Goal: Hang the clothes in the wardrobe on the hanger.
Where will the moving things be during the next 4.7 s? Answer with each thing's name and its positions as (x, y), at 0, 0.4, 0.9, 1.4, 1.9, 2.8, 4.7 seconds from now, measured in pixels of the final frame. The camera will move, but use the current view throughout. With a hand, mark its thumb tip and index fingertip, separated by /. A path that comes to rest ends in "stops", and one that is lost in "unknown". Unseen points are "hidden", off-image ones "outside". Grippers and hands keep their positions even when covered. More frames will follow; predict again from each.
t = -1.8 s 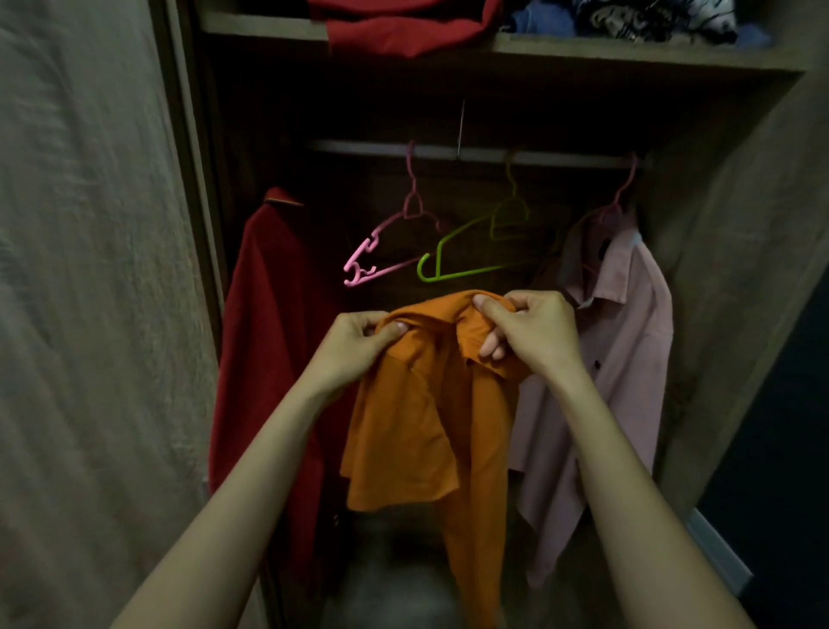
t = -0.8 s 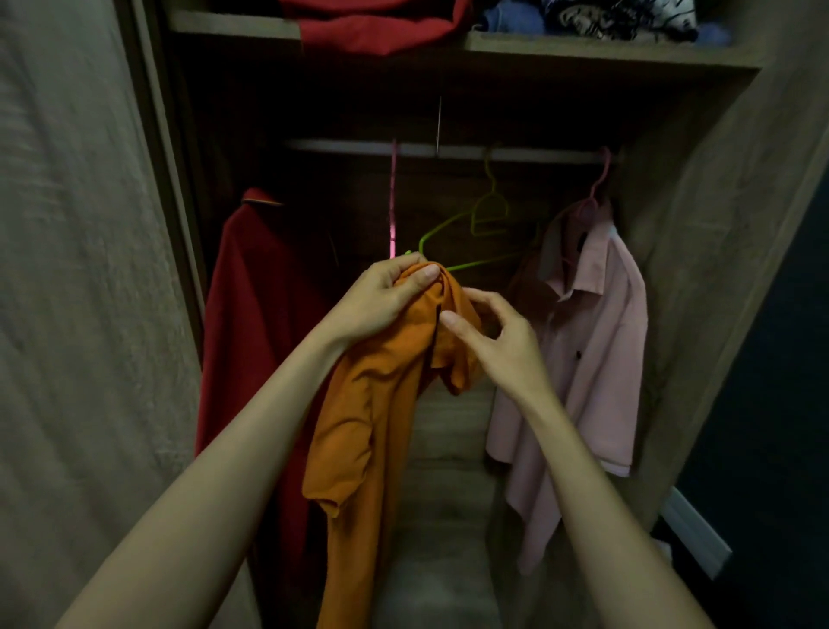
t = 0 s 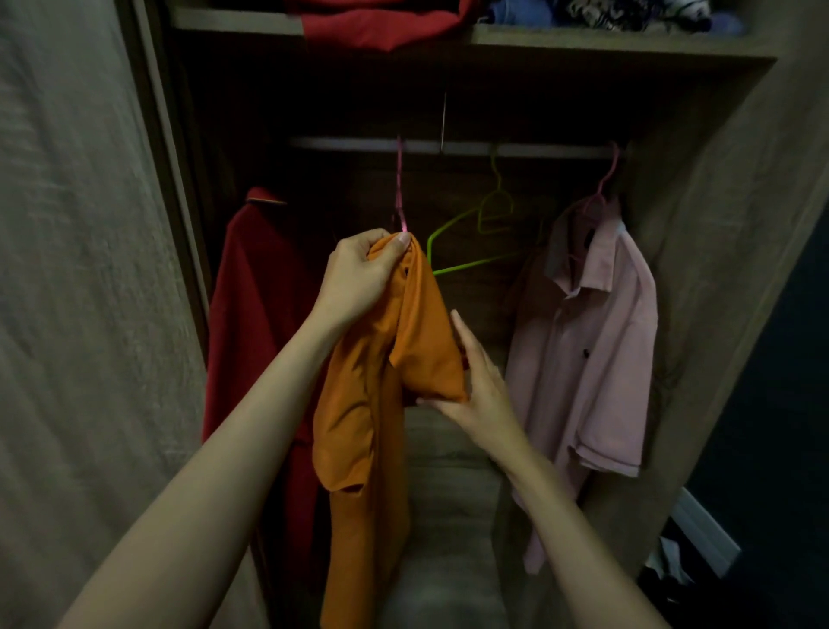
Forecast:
orange T-shirt: (373, 402) (404, 425) (457, 412) (430, 423) (405, 422) (420, 463) hidden
green plastic hanger: (490, 233) (490, 233) (490, 233) (490, 233) (490, 233) (490, 233) (515, 217)
left hand: (405, 229)/(405, 262) (359, 260)/(354, 295) (416, 286)/(423, 280) (475, 249)/(466, 282) (378, 237)/(383, 270) (320, 351)/(361, 343) unknown
right hand: (413, 401)/(448, 314) (489, 287)/(471, 293) (462, 275)/(458, 293) (511, 289)/(504, 296) (480, 349)/(467, 350) (528, 275)/(517, 292) (511, 219)/(502, 222)

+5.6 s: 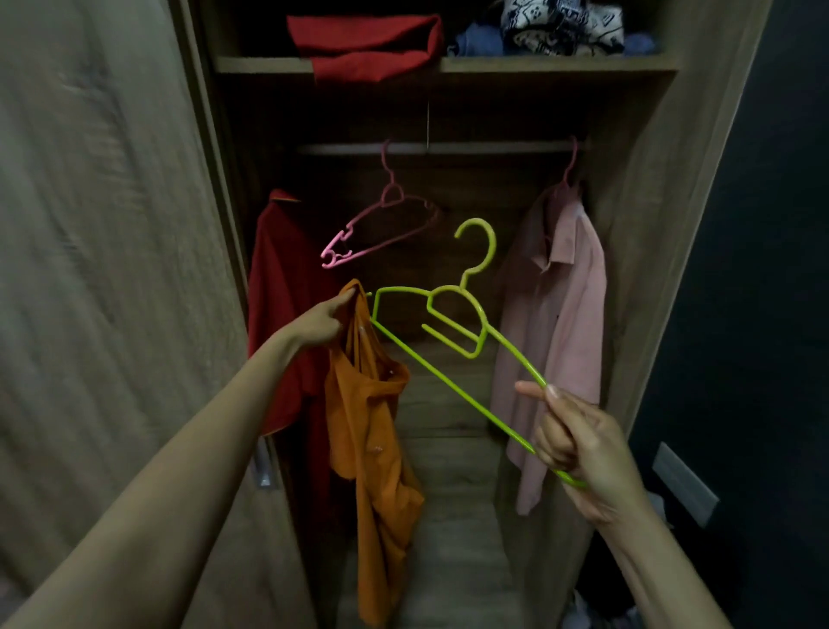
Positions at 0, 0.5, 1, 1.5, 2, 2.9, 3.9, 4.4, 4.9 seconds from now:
orange T-shirt: hidden (352, 409) (417, 414) (406, 390) (401, 433) (409, 438) (433, 431) (446, 432) (467, 429)
green plastic hanger: (460, 340) (427, 342) (465, 294) (440, 235) (407, 275) (461, 289) (456, 301) (465, 296) (489, 299)
right hand: (549, 391)/(514, 388) (508, 390)/(476, 387) (573, 324)/(521, 333) (524, 350)/(516, 372) (496, 305)/(498, 310) (522, 279)/(515, 298) (498, 306)/(485, 301) (514, 301)/(510, 306) (549, 316)/(546, 325)

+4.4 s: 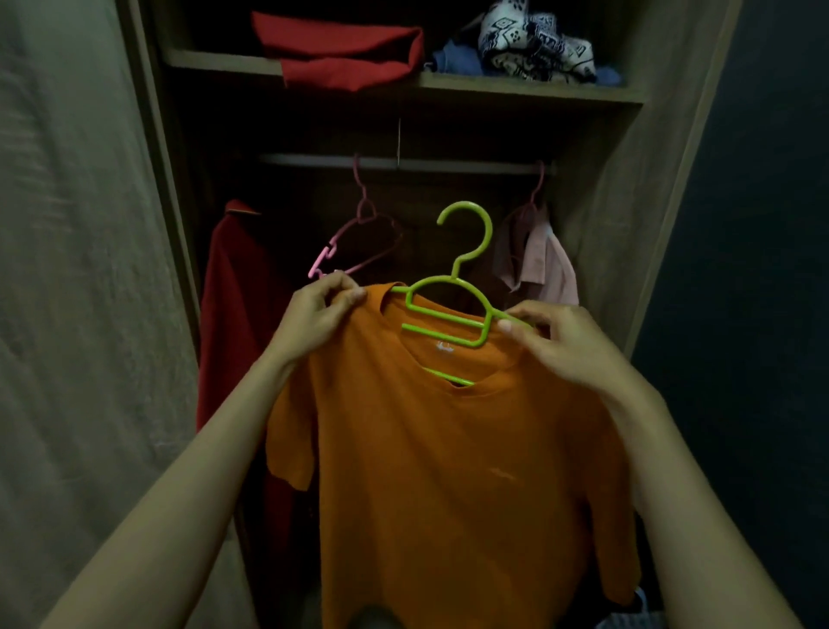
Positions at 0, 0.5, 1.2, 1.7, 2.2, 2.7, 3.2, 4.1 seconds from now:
orange T-shirt: (447, 480) (467, 473) (378, 357) (378, 346) (390, 290) stops
green plastic hanger: (447, 318) (471, 321) (424, 208) stops
red polo shirt with white trim: (341, 52) (341, 52) (341, 52) (341, 52) (341, 52) (341, 52) (334, 50) (405, 309)
left hand: (361, 289)/(363, 300) (309, 264)/(314, 239) (196, 205)/(125, 144) (196, 208)/(126, 147) (193, 208)/(127, 147) (277, 55)/outside (288, 25)/outside (329, 202)/(317, 202)
right hand: (503, 325)/(496, 329) (536, 339)/(531, 349) (427, 232)/(419, 244) (416, 222)/(409, 238) (417, 253)/(432, 235) (383, 8)/(408, 1) (376, 27)/(381, 8) (436, 204)/(421, 190)

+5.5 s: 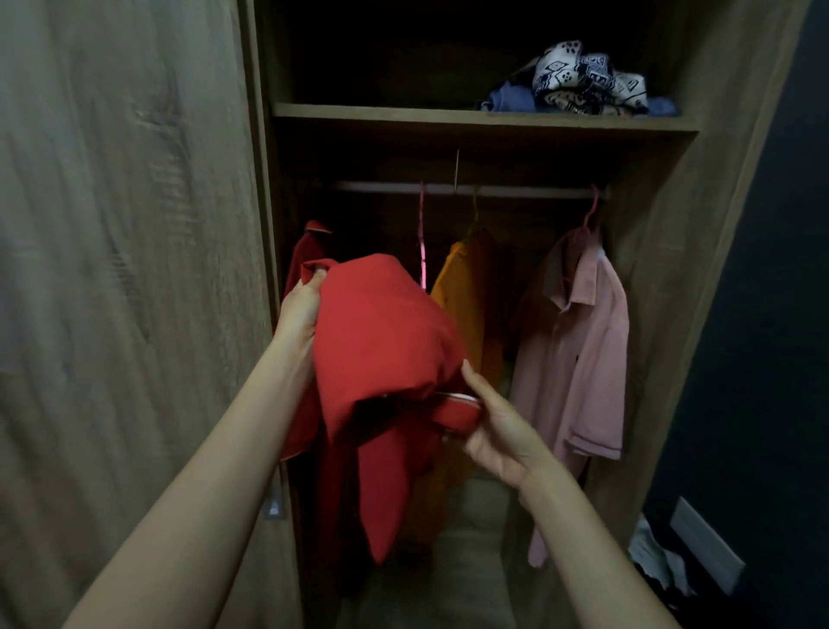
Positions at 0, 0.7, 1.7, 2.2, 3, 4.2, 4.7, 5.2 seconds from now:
red polo shirt with white trim: (382, 370) (392, 384) (428, 467) (390, 455) (369, 431) (286, 394) (320, 428) (350, 440)
bright pink plastic hanger: (422, 246) (422, 246) (422, 246) (422, 246) (422, 246) (393, 246) (421, 320) (467, 357)
left hand: (325, 271)/(334, 275) (317, 280)/(318, 287) (385, 395)/(365, 406) (397, 276)/(391, 301) (337, 297)/(349, 315) (299, 265)/(306, 286) (343, 279)/(334, 296) (386, 276)/(383, 290)
right hand: (462, 360)/(429, 365) (525, 305)/(524, 284) (426, 284)/(430, 287) (422, 332)/(450, 320) (383, 284)/(377, 304) (388, 269)/(390, 252) (458, 338)/(461, 372) (513, 374)/(535, 415)

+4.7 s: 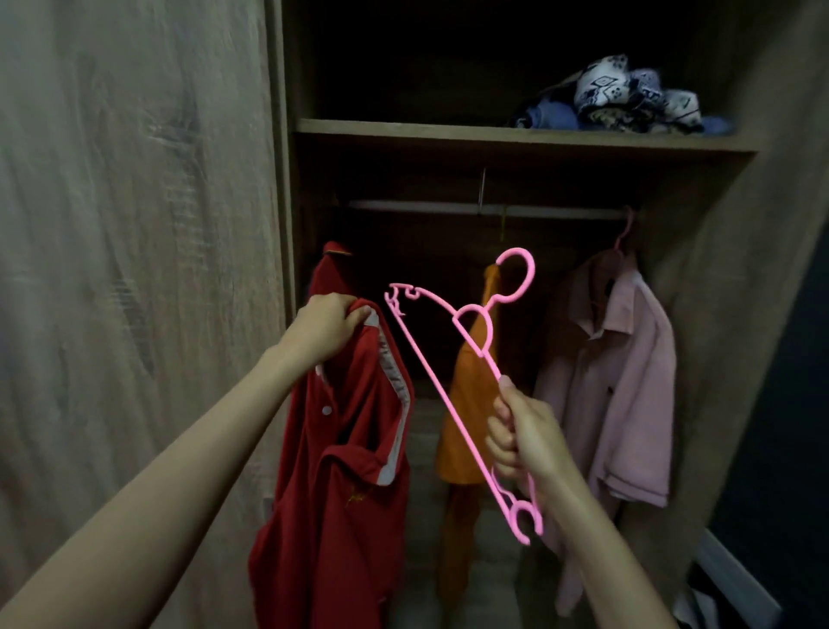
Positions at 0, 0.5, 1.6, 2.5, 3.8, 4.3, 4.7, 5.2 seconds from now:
red polo shirt with white trim: (339, 473) (367, 484) (408, 459) (444, 477) (419, 474) (430, 456) (469, 465) (515, 478)
bright pink plastic hanger: (466, 363) (516, 408) (537, 381) (512, 355) (396, 311) (435, 292) (473, 307) (522, 299)
left hand: (367, 307)/(356, 325) (414, 305)/(409, 318) (422, 283)/(420, 295) (488, 306)/(479, 300) (356, 305)/(364, 284) (397, 281)/(394, 268) (400, 262)/(412, 267) (427, 299)/(432, 298)
right hand: (500, 378)/(506, 419) (571, 425)/(603, 478) (594, 390)/(629, 439) (586, 363)/(620, 407) (602, 400)/(588, 382) (559, 340)/(553, 331) (577, 337)/(578, 347) (636, 327)/(641, 351)

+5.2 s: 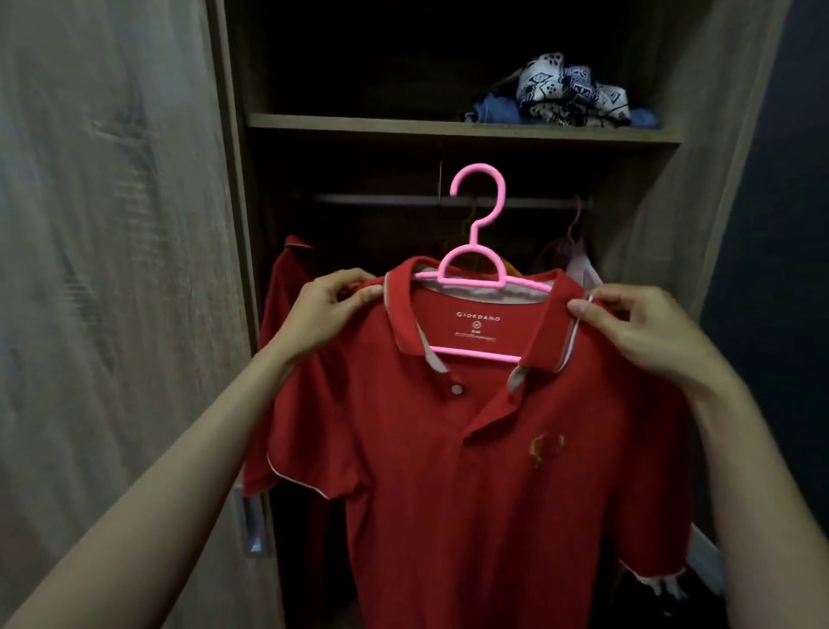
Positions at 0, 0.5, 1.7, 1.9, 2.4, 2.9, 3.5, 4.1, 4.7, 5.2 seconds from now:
red polo shirt with white trim: (473, 454) (427, 417) (413, 393) (402, 387) (402, 387) (402, 387) (402, 387) hidden hidden hidden
bright pink plastic hanger: (473, 285) (425, 265) (400, 244) (397, 242) (397, 242) (397, 242) hidden hidden hidden hidden
wooden sliding wardrobe door: (123, 318) (123, 318) (123, 318) (123, 318) (123, 318) outside (105, 370) (357, 377) (477, 408) (503, 409)
left hand: (381, 288)/(386, 287) (253, 250)/(211, 203) (244, 262)/(207, 215) (244, 271)/(210, 223) (230, 340)/(212, 294) (232, 348)/(216, 301) (316, 369)/(308, 323) (420, 404)/(420, 359) (492, 416)/(495, 369) (511, 415)/(516, 368)
right hand: (568, 306)/(574, 328) (462, 297)/(456, 303) (405, 289)/(414, 277) (412, 298)/(420, 282) (263, 513)/(279, 502) (251, 507)/(275, 502) (338, 507)/(353, 508) (503, 508)/(512, 514) (587, 512)/(611, 512) (602, 509)/(641, 512)

